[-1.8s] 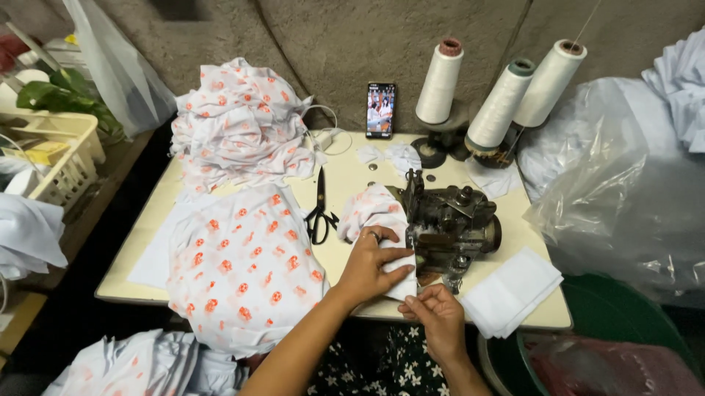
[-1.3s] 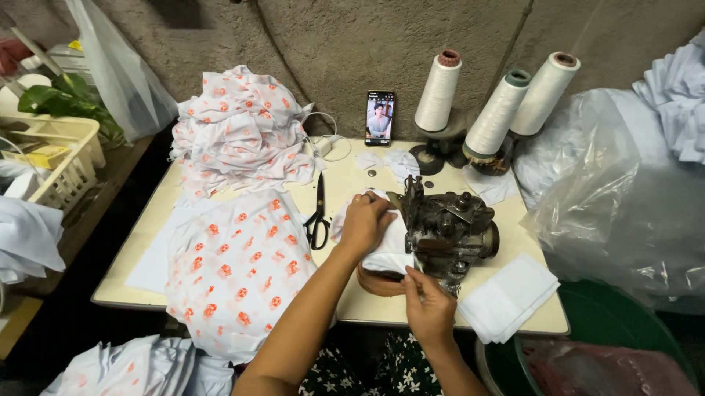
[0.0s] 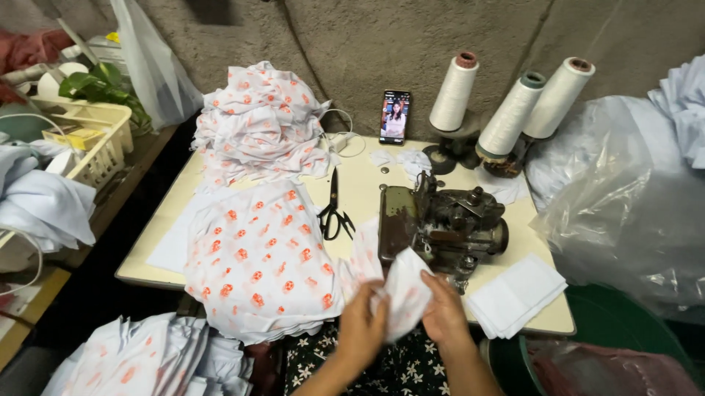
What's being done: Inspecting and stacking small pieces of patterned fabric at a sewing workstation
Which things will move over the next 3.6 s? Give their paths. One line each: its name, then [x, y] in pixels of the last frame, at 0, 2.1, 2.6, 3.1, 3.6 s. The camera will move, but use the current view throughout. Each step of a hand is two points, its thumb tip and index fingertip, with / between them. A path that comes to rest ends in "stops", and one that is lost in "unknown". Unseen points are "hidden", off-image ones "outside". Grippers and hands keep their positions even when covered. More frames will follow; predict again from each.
white garment with orange print: [397, 288] [314, 381] [291, 337] [292, 339] [197, 179]
left hand: [386, 299]/[386, 288] outside [208, 331]/[225, 318] [185, 351]/[180, 320] [109, 190]/[81, 168]
right hand: [421, 273]/[426, 277] [394, 379]/[379, 375] [379, 288]/[368, 293] [372, 293]/[372, 260] [272, 165]/[270, 120]

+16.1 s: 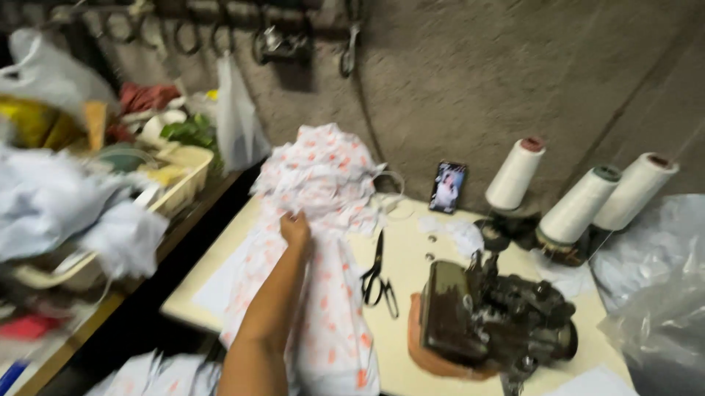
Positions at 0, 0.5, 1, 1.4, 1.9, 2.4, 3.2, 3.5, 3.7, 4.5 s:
white garment with orange print: [303, 211] [310, 200] [338, 267] outside outside outside outside outside outside outside
left hand: [302, 210]/[293, 213] [306, 194]/[303, 200] [380, 300]/[382, 296] outside outside outside [406, 387]/[404, 378] outside outside outside/[536, 390]

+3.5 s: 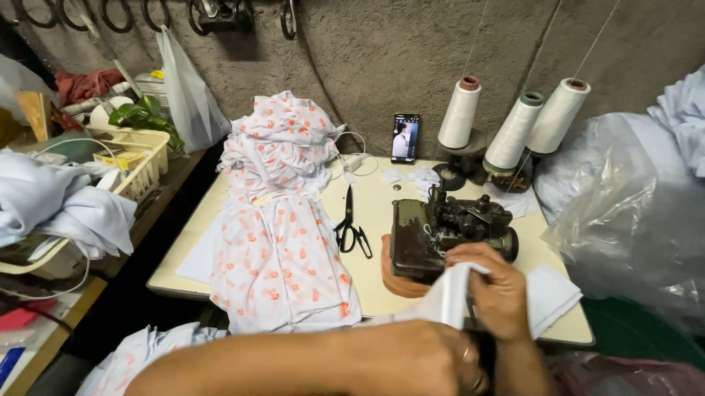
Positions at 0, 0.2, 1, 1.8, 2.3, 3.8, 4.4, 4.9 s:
white garment with orange print: [441, 303] [420, 339] [413, 296] [380, 302] [388, 287] [418, 318] [417, 301] [413, 285]
left hand: [440, 338]/[444, 339] [449, 297]/[458, 292] [459, 248]/[455, 242] [384, 226]/[382, 224] [398, 222]/[396, 222] [438, 270]/[437, 259] [439, 271]/[439, 258] [437, 271]/[438, 254]
right hand: [466, 265]/[453, 261] [459, 279]/[460, 267] [413, 310]/[421, 301] [419, 313]/[417, 307] [421, 325]/[425, 323] [433, 362]/[432, 362] [430, 325]/[432, 330] [435, 298]/[431, 299]

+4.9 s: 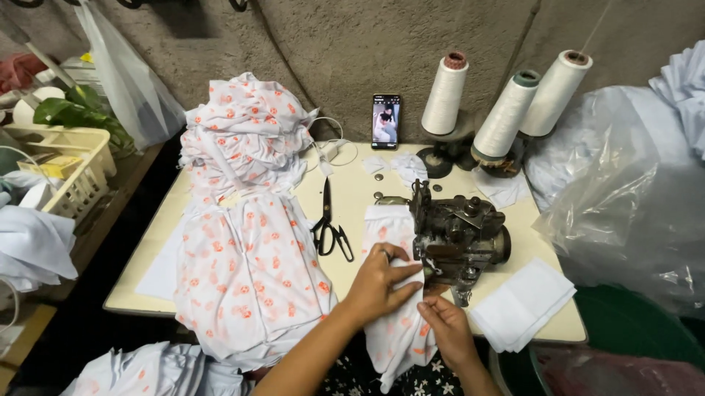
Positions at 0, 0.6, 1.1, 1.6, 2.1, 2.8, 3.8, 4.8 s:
white garment with orange print: [394, 297] [397, 288] [401, 281] [413, 304] [415, 299] [421, 302] [398, 262] [391, 260]
left hand: [419, 285]/[420, 264] [419, 272]/[403, 230] [390, 343]/[386, 345] [408, 376]/[400, 381] outside [389, 282]/[386, 276] [419, 284]/[418, 274] [419, 285]/[423, 263]
right hand: [419, 306]/[415, 307] [424, 313]/[416, 313] [435, 365]/[428, 342] [476, 372]/[480, 368] [483, 388]/[482, 377] [498, 371]/[506, 343] [438, 376]/[437, 373] [410, 350]/[411, 347]

